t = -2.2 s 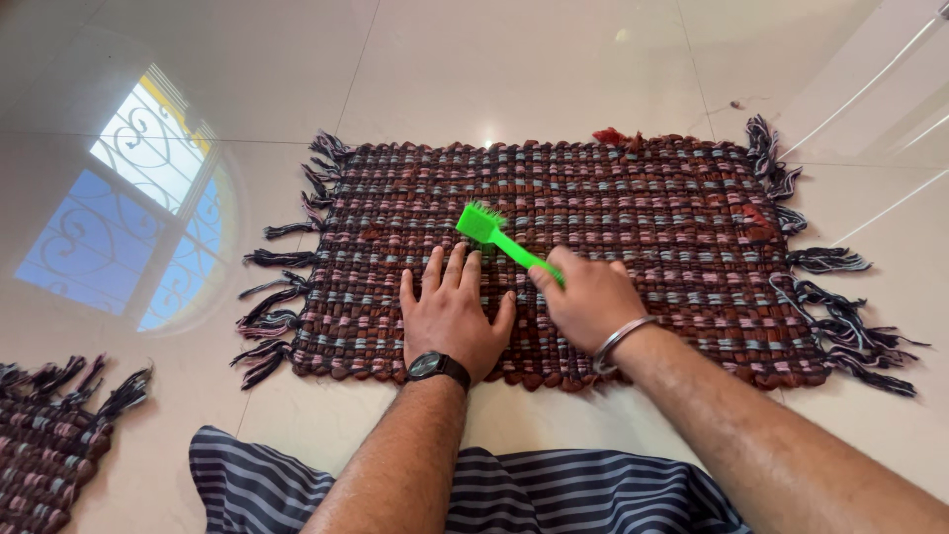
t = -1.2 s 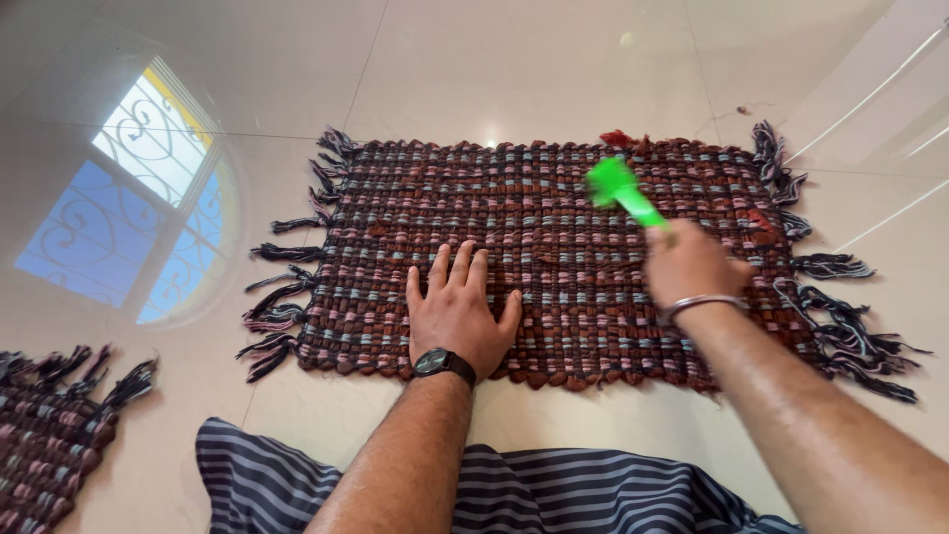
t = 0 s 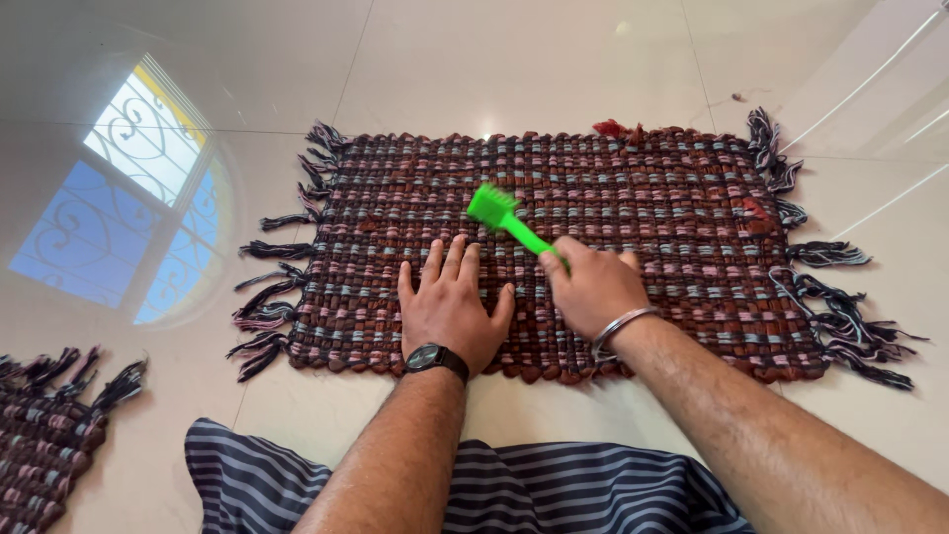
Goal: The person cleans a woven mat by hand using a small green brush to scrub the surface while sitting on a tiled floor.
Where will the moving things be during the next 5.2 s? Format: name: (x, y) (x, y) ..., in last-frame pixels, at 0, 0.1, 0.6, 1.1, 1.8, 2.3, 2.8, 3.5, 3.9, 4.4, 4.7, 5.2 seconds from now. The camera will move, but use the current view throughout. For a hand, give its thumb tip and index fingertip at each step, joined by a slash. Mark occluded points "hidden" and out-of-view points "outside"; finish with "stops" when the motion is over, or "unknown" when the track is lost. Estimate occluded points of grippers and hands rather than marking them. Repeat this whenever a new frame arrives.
small green scrub brush: (516, 227) (564, 214) (543, 210) (662, 195) (661, 193) (639, 199) (531, 229) (533, 240) (695, 199) (584, 224) (626, 208) (637, 213)
right hand: (553, 252)/(561, 272) (591, 243)/(592, 255) (586, 236)/(590, 256) (672, 221)/(678, 244) (670, 221)/(672, 245) (654, 216)/(661, 244) (551, 256)/(560, 266) (548, 267)/(563, 283) (696, 221)/(702, 239) (597, 246)/(601, 258) (633, 228)/(650, 255) (651, 230)/(667, 251)

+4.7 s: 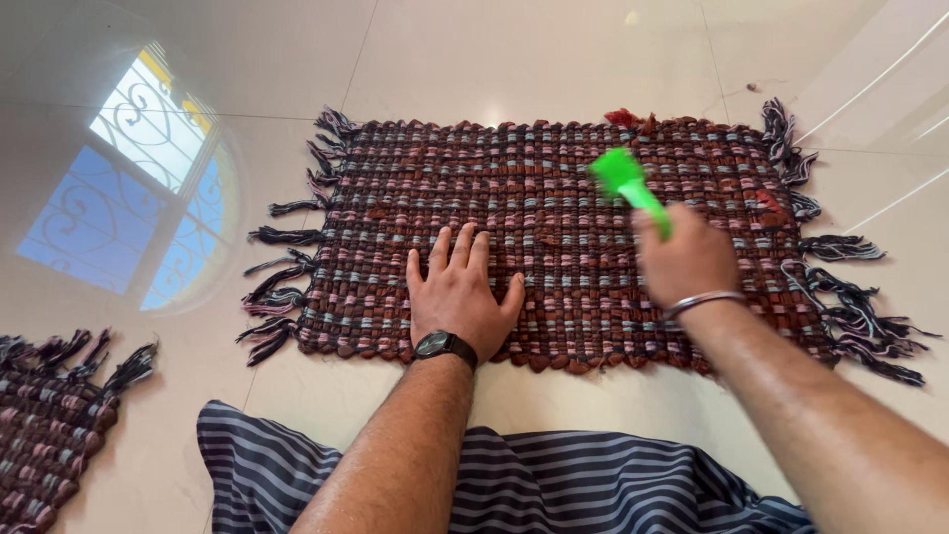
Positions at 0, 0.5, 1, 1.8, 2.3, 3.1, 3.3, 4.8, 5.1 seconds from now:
small green scrub brush: (636, 194) (647, 200) (553, 235) (658, 285) (697, 266) (705, 245) (645, 282) (769, 243) (644, 283)
left hand: (515, 281)/(478, 234) (516, 278)/(478, 231) (516, 280)/(475, 231) (571, 318)/(544, 262) (641, 335)/(582, 255) stops
right hand: (643, 216)/(659, 243) (661, 217)/(677, 239) (579, 246)/(584, 248) (680, 299)/(666, 280) (711, 277)/(702, 261) (724, 263)/(728, 247) (656, 294)/(652, 278) (773, 258)/(788, 258) (662, 290)/(673, 287)

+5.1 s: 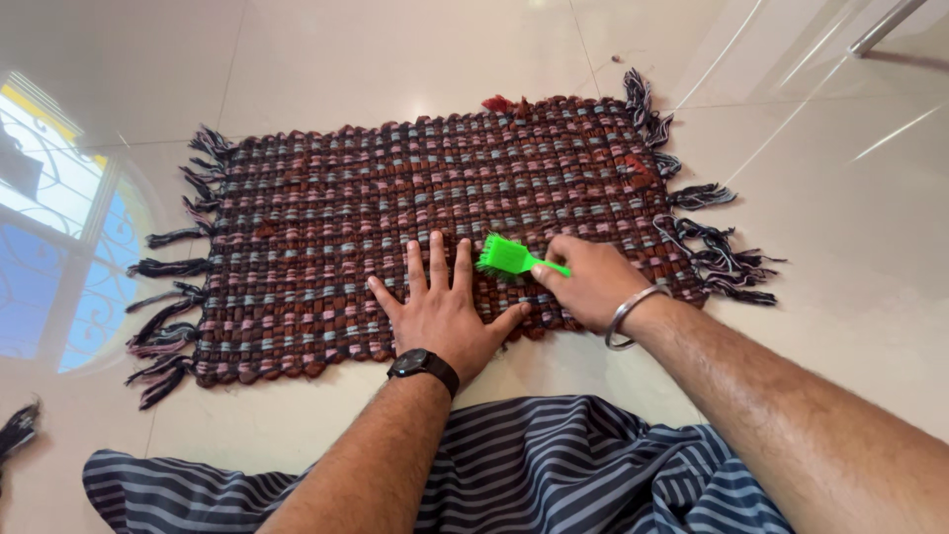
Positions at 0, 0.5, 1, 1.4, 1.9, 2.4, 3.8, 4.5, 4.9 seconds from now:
small green scrub brush: (529, 261) (618, 204) (681, 212) (643, 252) (598, 287) (675, 226) (534, 226) (400, 252) (303, 242)
left hand: (527, 311)/(462, 243) (529, 310)/(461, 242) (528, 311)/(460, 243) (528, 312)/(459, 244) (527, 308)/(463, 242) (526, 310)/(460, 244) (550, 268)/(530, 258) (391, 264)/(374, 279) (298, 246)/(280, 255)
right hand: (545, 264)/(557, 260) (619, 220)/(634, 223) (680, 220)/(691, 226) (647, 262)/(652, 267) (598, 300)/(609, 309) (684, 233)/(686, 249) (548, 246)/(540, 234) (567, 284)/(588, 228) (569, 278)/(584, 225)

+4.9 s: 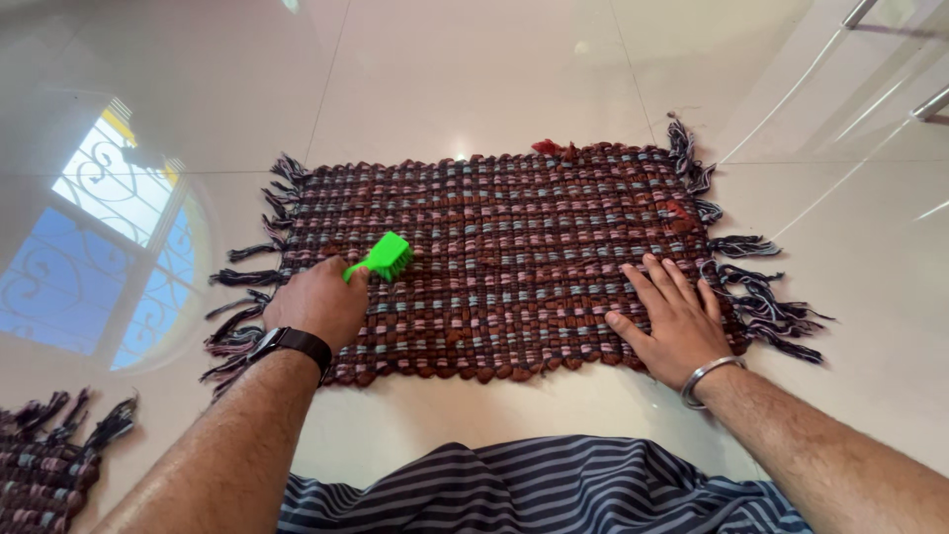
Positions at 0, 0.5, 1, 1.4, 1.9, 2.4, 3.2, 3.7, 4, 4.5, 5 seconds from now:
small green scrub brush: (369, 264) (344, 257) (393, 262) (307, 240) (307, 261) (316, 268) (316, 282) (398, 289) (325, 292) (315, 310) (361, 318)
left hand: (366, 268)/(347, 274) (344, 269)/(329, 266) (389, 273)/(379, 275) (311, 252)/(298, 254) (301, 270)/(286, 274) (304, 280)/(292, 286) (307, 293)/(295, 299) (387, 294)/(374, 293) (314, 302)/(302, 308) (290, 326)/(283, 325) (333, 314)/(316, 326)

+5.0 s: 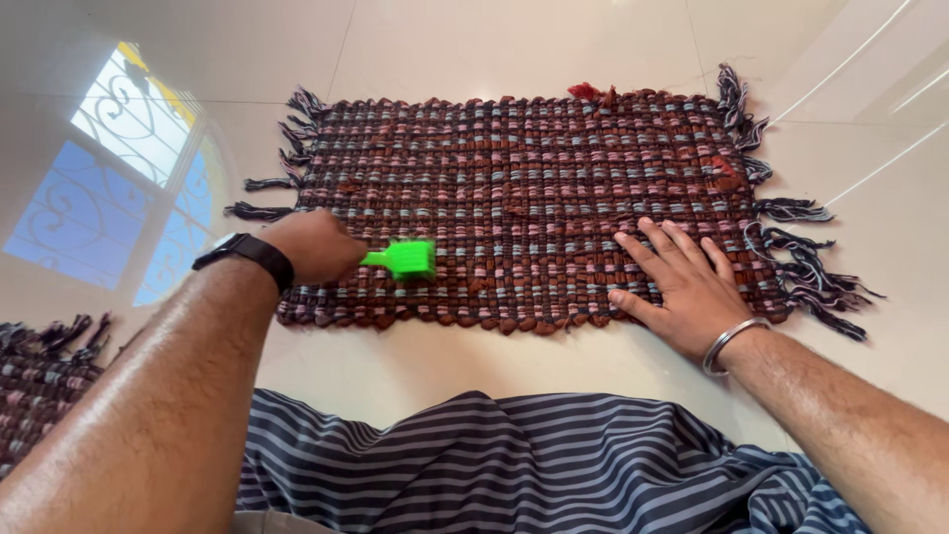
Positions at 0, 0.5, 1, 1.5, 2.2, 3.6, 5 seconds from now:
small green scrub brush: (383, 260) (340, 233) (255, 254) (285, 254) (376, 225) (456, 149) (318, 109)
left hand: (354, 253)/(337, 264) (305, 230)/(289, 245) (233, 244)/(189, 242) (267, 251)/(247, 270) (358, 232)/(355, 233) (451, 159)/(445, 169) (312, 121)/(307, 127)
right hand: (614, 297)/(623, 236) (614, 297)/(621, 236) (614, 295)/(623, 234) (610, 294)/(620, 233) (611, 295)/(618, 232) (558, 242)/(573, 185) (557, 242)/(573, 182)

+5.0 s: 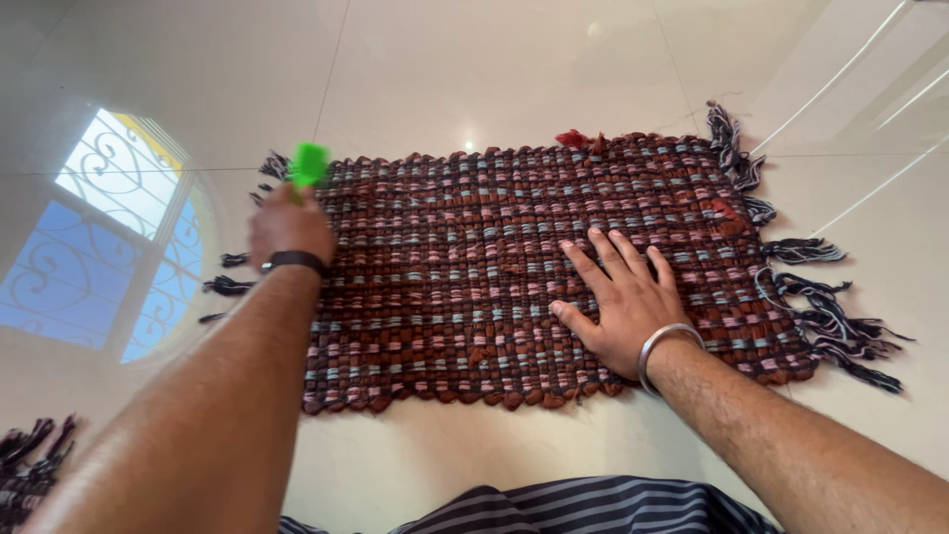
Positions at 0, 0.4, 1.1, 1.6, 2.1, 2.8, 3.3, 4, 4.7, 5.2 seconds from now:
small green scrub brush: (302, 179) (276, 192) (563, 227) (563, 259) (569, 252) (585, 288) (615, 291) (650, 249) (669, 258) (650, 263)
left hand: (297, 193)/(292, 198) (277, 205)/(270, 205) (561, 244)/(560, 231) (523, 318)/(473, 227) (545, 323)/(502, 239) (559, 336)/(503, 244) stops
right hand: (559, 307)/(571, 243) (561, 306)/(575, 244) (569, 213)/(548, 246) (565, 263)/(578, 271) (568, 252)/(570, 244) (589, 293)/(588, 282) (616, 292)/(613, 281) (650, 264)/(647, 255) (670, 258)/(667, 253) (653, 269)/(649, 261)

